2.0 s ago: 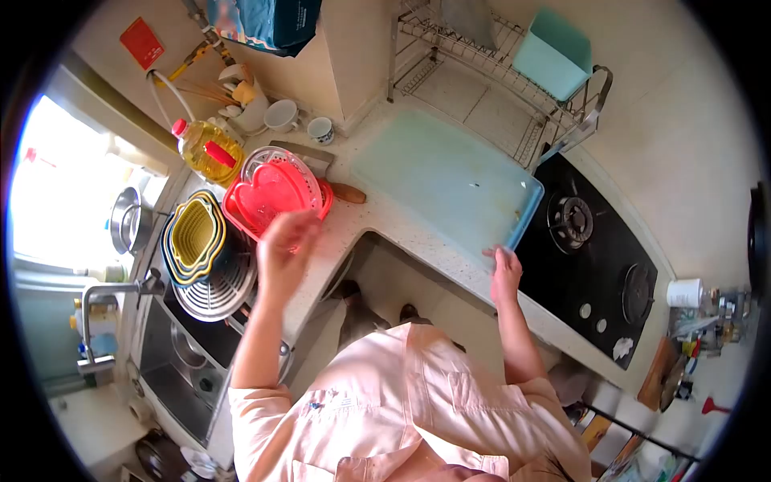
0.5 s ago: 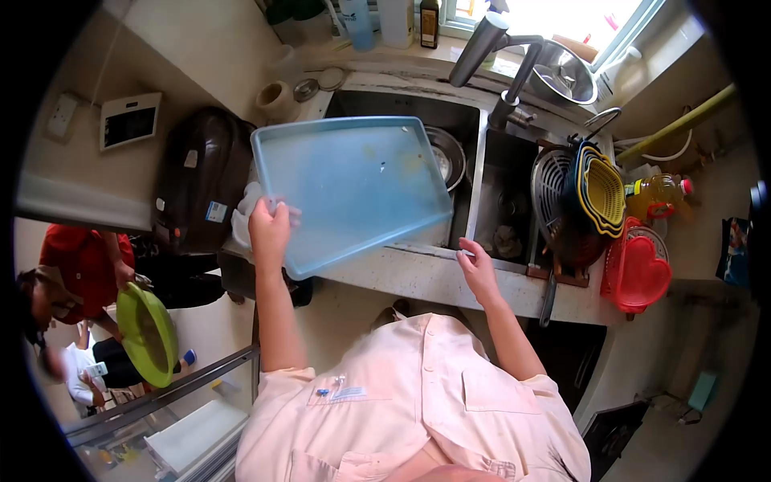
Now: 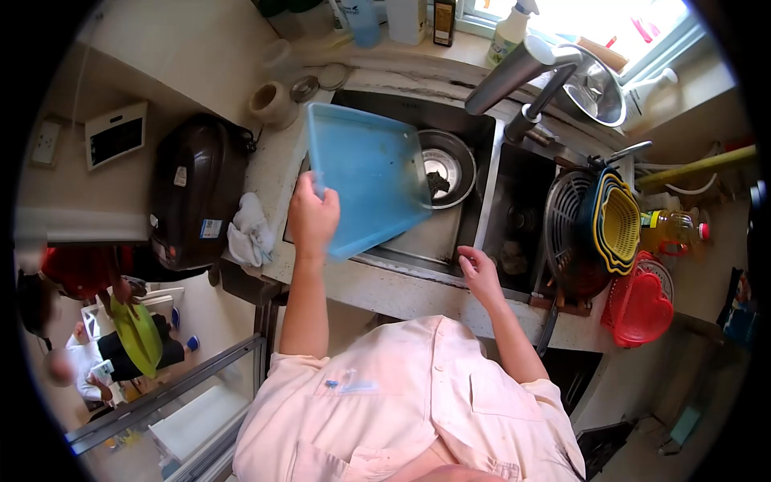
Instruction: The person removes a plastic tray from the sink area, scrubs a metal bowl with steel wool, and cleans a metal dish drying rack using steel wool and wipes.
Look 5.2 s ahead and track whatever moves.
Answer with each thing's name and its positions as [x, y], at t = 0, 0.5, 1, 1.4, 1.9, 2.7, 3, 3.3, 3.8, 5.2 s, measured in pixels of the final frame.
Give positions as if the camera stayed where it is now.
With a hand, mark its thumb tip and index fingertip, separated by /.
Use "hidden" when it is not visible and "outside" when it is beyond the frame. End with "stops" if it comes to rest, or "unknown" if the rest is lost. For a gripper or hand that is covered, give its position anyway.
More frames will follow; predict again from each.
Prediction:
blue plastic tray: [367, 175] [346, 192] [426, 163] [496, 214] [499, 212] [487, 192] [501, 203] [613, 274] [660, 326] [597, 240]
glass pot lid: hidden hidden [347, 208] [373, 207] [375, 205] [400, 215] [407, 215] [398, 209] [423, 210] [496, 232]
left hand: [326, 190]/[319, 176] [314, 211]/[301, 186] [428, 212]/[399, 171] [377, 192]/[367, 197] [374, 172]/[354, 165] [389, 178]/[387, 181] [396, 193]/[388, 195] [395, 199]/[384, 201] [425, 200]/[401, 204] [511, 229]/[497, 231]
right hand: [461, 259]/[460, 251] [438, 198]/[438, 183] [456, 233]/[445, 209] [492, 278]/[509, 255] [490, 290]/[510, 257] [483, 261]/[495, 236] [496, 277]/[514, 247] [584, 378]/[629, 350] [648, 408]/[676, 388] [585, 314]/[602, 291]

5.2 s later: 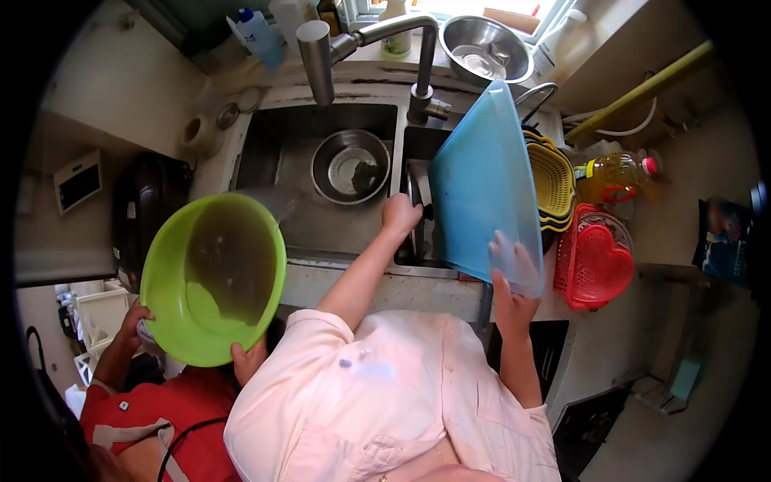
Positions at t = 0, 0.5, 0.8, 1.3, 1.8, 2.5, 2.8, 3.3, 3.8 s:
blue plastic tray: [488, 193] [463, 196] [457, 197] [450, 192] [451, 193] [458, 195] stops
left hand: [420, 206]/[408, 211] [431, 213]/[414, 223] [358, 184]/[349, 192] [360, 197]/[350, 197] [354, 193]/[343, 190] [353, 192]/[345, 188] [348, 187]/[341, 189] [334, 205]/[331, 205] [337, 219]/[333, 219]
right hand: [493, 274]/[508, 246] [468, 258]/[473, 239] [466, 249]/[468, 235] [458, 247]/[461, 235] [460, 247]/[462, 230] [460, 252]/[464, 235] [458, 252]/[464, 235] [459, 253]/[463, 237] [465, 247]/[468, 230]

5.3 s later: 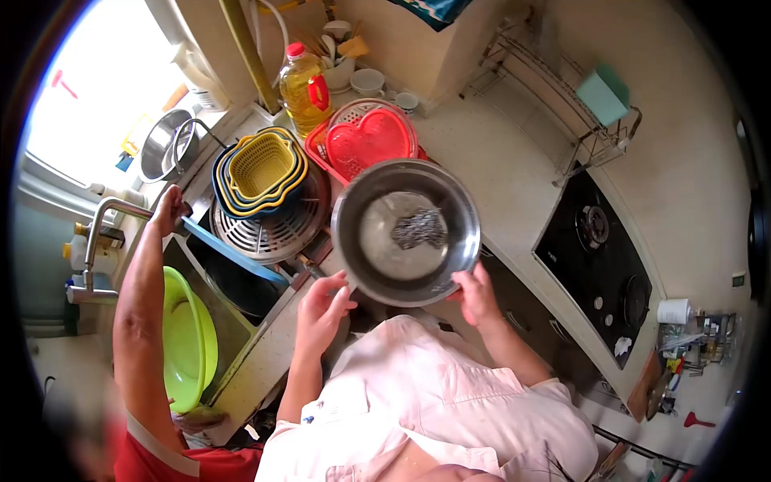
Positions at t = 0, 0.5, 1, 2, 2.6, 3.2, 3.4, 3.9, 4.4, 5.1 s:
stainless steel bowl: [406, 233] [493, 202] [492, 187] stops
steel wool scrubber: [418, 229] [418, 229] [418, 229] [510, 140] [473, 187] [512, 164] [510, 177] [515, 142] [518, 163] [509, 153]
left hand: [345, 289]/[346, 284] [456, 238]/[453, 256] [467, 207]/[447, 194] [466, 201]/[456, 192] [466, 160]/[457, 164] [463, 162]/[456, 160] [464, 162]/[457, 160] [464, 168]/[456, 161] [465, 160]/[461, 151] [463, 165]/[457, 158]
right hand: [455, 274]/[455, 256] [520, 234]/[523, 231] [504, 206]/[512, 177] [495, 149]/[503, 142] [465, 197]/[468, 187] [500, 171]/[499, 170] [505, 184]/[502, 178] [505, 155]/[502, 152] [509, 170]/[517, 168] [498, 169]/[501, 171]

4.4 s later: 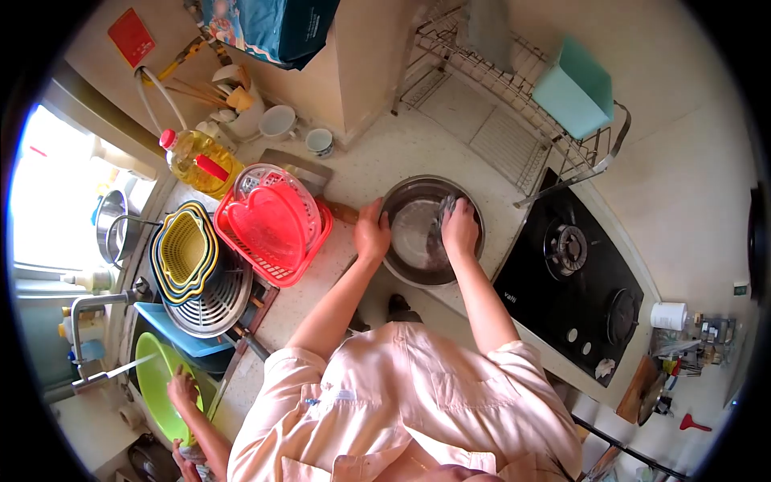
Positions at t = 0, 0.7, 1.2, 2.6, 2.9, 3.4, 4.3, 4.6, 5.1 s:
steel wool scrubber: [447, 211] [433, 201] [402, 252] [453, 234] [459, 236] [455, 248] [452, 266] [451, 275] [451, 236]
white wipe: hidden hidden hidden hidden hidden outside hidden hidden [396, 56]
left hand: [384, 211]/[379, 198] [385, 213]/[380, 204] [384, 214]/[378, 204] [442, 236]/[437, 226] [422, 247]/[418, 237] [420, 282]/[415, 276] unknown
right hand: [446, 210]/[458, 206] [430, 213]/[435, 214] [410, 257]/[413, 253] [445, 236]/[456, 210] [458, 225]/[467, 202] [451, 233]/[454, 215] [422, 228]/[424, 203] [246, 4]/outside [364, 160]/[360, 141]

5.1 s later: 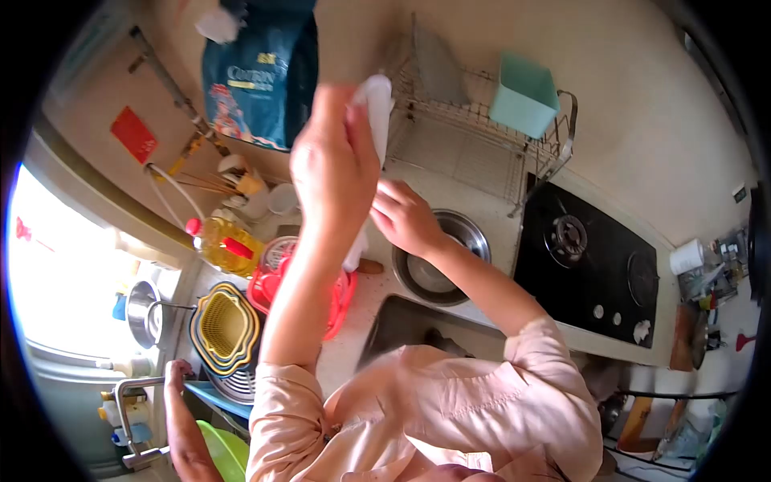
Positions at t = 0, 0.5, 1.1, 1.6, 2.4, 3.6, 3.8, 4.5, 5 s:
steel wool scrubber: [456, 254] [453, 239] [449, 209] [412, 141] [438, 150] [437, 142] [412, 134] [441, 131] [423, 120]
white wipe: [375, 127] [356, 225] [376, 216] stops
left hand: [355, 106]/[356, 100] [402, 182]/[389, 174] [433, 180]/[432, 168] [421, 174]/[417, 162] stops
right hand: [372, 212]/[366, 197] [455, 254]/[454, 234] [453, 209]/[447, 210] [423, 148]/[421, 139] [444, 159]/[444, 154] [432, 140]/[427, 133] [427, 144]/[421, 134] [456, 136]/[455, 136] [439, 123]/[440, 123]

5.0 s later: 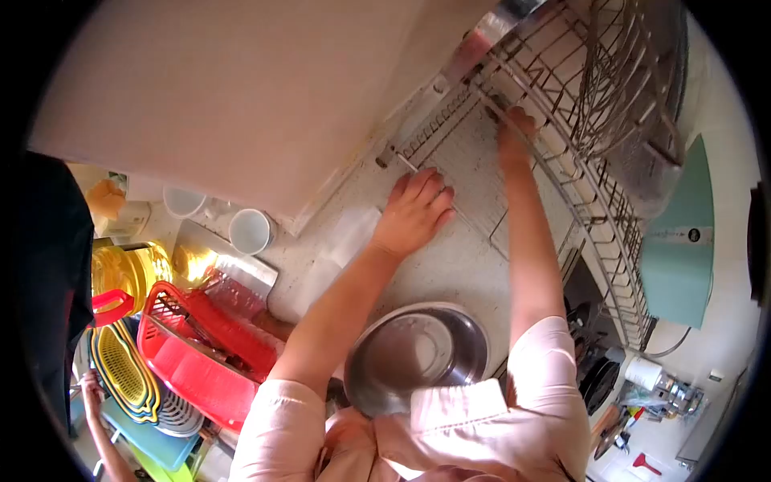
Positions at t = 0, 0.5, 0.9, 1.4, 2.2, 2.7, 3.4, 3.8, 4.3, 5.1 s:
steel wool scrubber: [498, 110] [533, 150] [549, 161] [548, 179] [566, 219] [532, 175] [536, 201] [567, 237] [525, 249] [542, 236]
right hand: [514, 123]/[514, 121] [530, 140]/[530, 128] [555, 161]/[556, 155] [552, 190]/[558, 180] [556, 206]/[565, 204] [538, 187]/[541, 189] [533, 209]/[536, 209] [566, 241]/[578, 237] [523, 241]/[536, 237] [539, 236]/[557, 224]

